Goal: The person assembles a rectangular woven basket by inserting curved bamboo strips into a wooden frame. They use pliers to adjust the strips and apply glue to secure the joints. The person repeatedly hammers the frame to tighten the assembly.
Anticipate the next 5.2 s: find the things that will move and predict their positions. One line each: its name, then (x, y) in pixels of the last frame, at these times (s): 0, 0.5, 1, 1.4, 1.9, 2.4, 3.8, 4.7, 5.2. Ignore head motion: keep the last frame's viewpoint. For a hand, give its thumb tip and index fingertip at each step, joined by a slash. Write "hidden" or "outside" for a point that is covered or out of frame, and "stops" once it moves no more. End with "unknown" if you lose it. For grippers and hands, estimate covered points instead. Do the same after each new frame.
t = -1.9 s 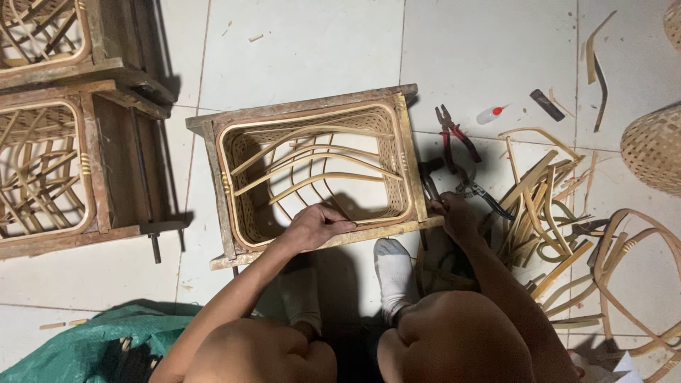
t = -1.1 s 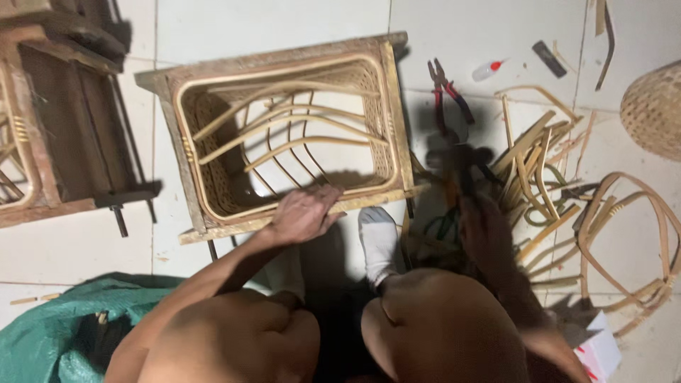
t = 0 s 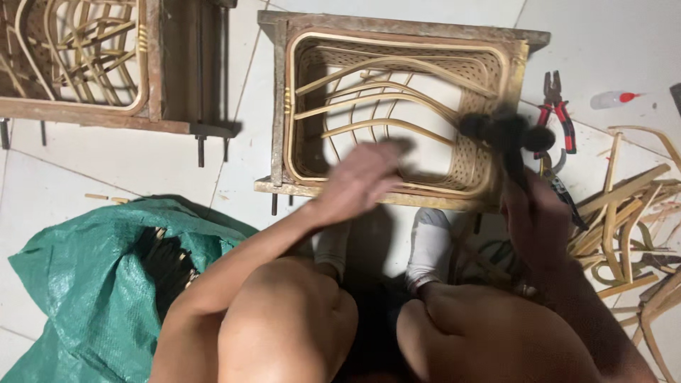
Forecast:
dark metal hammer: (512, 151) outside (301, 30) (297, 121) (620, 185) (638, 104) (562, 129) stops
red-handled pliers: (554, 109) (554, 109) (554, 109) (554, 109) (554, 109) (554, 109) (549, 110) (673, 61) (488, 131)
left hand: (401, 185)/(402, 153) (296, 126)/(271, 103) (308, 131)/(268, 101) (306, 169)/(265, 141) (397, 208)/(393, 172) (391, 216)/(386, 176) (493, 66)/(461, 22) (484, 72)/(447, 40) (486, 73)/(463, 36)
right hand: (516, 186)/(511, 178) (354, 37)/(345, 17) (335, 68)/(328, 45) (331, 150)/(321, 118) (558, 210)/(574, 188) (565, 131)/(573, 112) (551, 112)/(576, 106) (657, 57)/(641, 64) (471, 177)/(482, 171)

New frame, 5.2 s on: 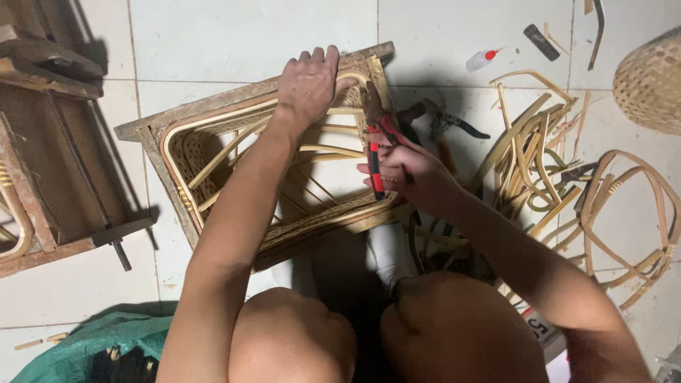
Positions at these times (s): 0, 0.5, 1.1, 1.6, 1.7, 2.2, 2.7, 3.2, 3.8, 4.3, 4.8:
red-handled pliers: (380, 133) (373, 125) (366, 119) (412, 137) (466, 131) (441, 193) (426, 143) (469, 187) (473, 206) stops
left hand: (358, 83)/(326, 59) (357, 84)/(329, 47) (354, 84)/(328, 44) (352, 89)/(309, 63) (345, 89)/(297, 77) (366, 117)/(344, 77) (355, 138)/(332, 136) (295, 217)/(318, 205) (325, 233)/(318, 215) (317, 212)/(297, 185) (204, 211)/(171, 201)
right hand: (380, 181)/(386, 172) (372, 141)/(373, 141) (363, 135)/(356, 129) (420, 145)/(408, 160) (468, 155)/(459, 150) (448, 220)/(460, 203) (446, 168)/(450, 130) (467, 207)/(487, 185) (500, 111)/(498, 113) (487, 55)/(476, 54) (203, 116)/(186, 111)

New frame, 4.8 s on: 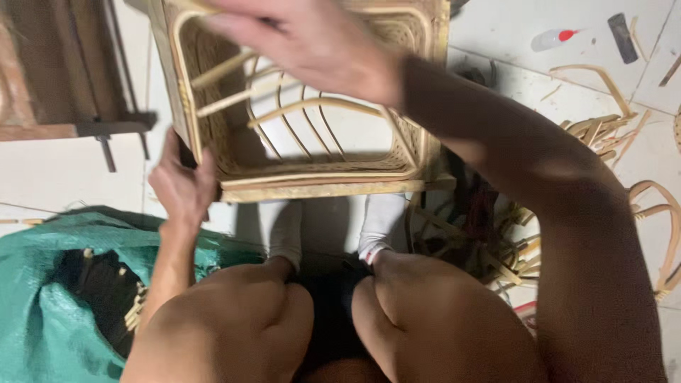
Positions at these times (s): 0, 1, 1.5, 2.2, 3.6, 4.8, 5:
red-handled pliers: (481, 207) (481, 207) (481, 207) (481, 207) (481, 207) (524, 202) (524, 217)
long curved bamboo strip: (309, 48) (328, 104) (326, 108) (324, 100) stops
left hand: (204, 144)/(171, 122) (193, 139)/(155, 119) (197, 142)/(187, 113) (224, 200)/(228, 213) (234, 177)/(244, 202) (225, 181)/(240, 193) (234, 175)/(244, 198)
right hand: (221, 33)/(200, 18) (218, 123)/(199, 113) (227, 131)/(214, 125) (446, 134)/(439, 142) (475, 230)/(484, 226) (521, 209)/(529, 197) (519, 215)/(524, 225)

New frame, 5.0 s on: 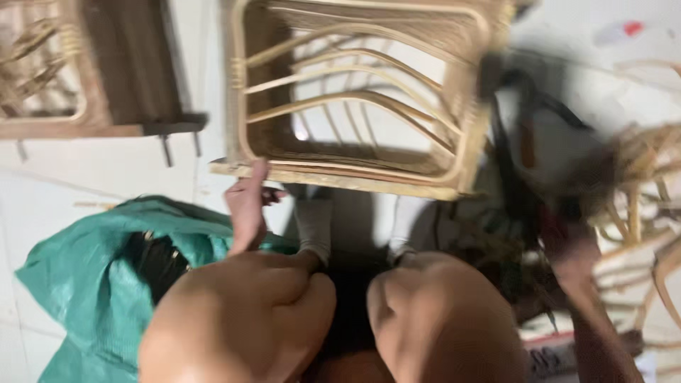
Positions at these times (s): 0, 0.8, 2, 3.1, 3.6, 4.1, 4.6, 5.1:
red-handled pliers: (551, 226) (335, 166) (298, 155) (340, 149) (507, 248) (479, 207) (496, 219) (490, 223)
left hand: (259, 165)/(267, 188) (280, 185)/(297, 169) (245, 171)/(249, 194) (277, 186)/(267, 200) (336, 175)/(337, 160) (320, 165)/(327, 165) (348, 179)/(352, 162) (420, 34)/outside
right hand: (544, 223)/(551, 234) (314, 224)/(299, 210) (279, 184)/(309, 177) (341, 174)/(355, 165) (489, 246)/(497, 247) (484, 232)/(504, 225) (487, 226)/(499, 228) (485, 227)/(494, 225)

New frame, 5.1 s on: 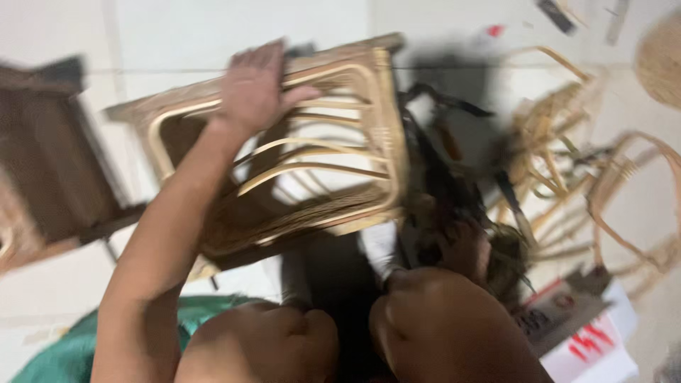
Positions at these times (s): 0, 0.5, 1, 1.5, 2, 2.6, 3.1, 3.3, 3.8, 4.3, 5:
red-handled pliers: (447, 218) (439, 204) stops
bent bamboo strip: (543, 50) (543, 50) (491, 81) (411, 130) (365, 136) (361, 145) (361, 147) (360, 142) (355, 109) stops
bent bamboo strip: hidden hidden hidden hidden hidden hidden hidden hidden (531, 137) (465, 151) (315, 140)
left hand: (322, 93)/(278, 33) (305, 89)/(266, 57) (320, 173)/(301, 109) (314, 214)/(319, 189) (295, 220)/(304, 205) (312, 104)/(311, 70) (288, 82)/(324, 68) (303, 89)/(327, 64) (269, 223)/(290, 217) (272, 228)/(282, 218) (267, 190)/(275, 179)
right hand: (443, 226)/(450, 221) (487, 140)/(491, 134) (511, 63)/(511, 55) (400, 91)/(413, 59) (349, 78)/(346, 54) (335, 97)/(331, 78) (331, 107)/(325, 86) (332, 111)/(337, 90) (508, 156)/(522, 154) (476, 89)/(469, 69) (291, 106)/(286, 79)

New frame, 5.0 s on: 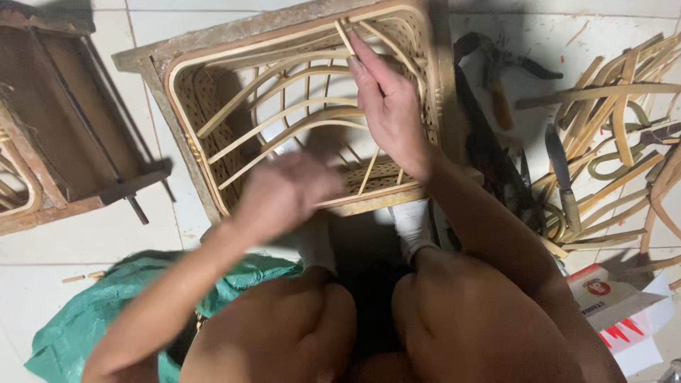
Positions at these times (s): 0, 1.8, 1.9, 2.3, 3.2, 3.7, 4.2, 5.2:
bent bamboo strip: (378, 112) (396, 83) stops
bent bamboo strip: hidden hidden (515, 50) (359, 107) (374, 120) (348, 87) stops
left hand: (320, 167)/(329, 155) (323, 212)/(328, 183) (326, 205)/(333, 179) (327, 203)/(329, 182) (303, 52)/(332, 22) (309, 201)/(311, 176) (300, 213)/(306, 195) (251, 73)/(251, 28)

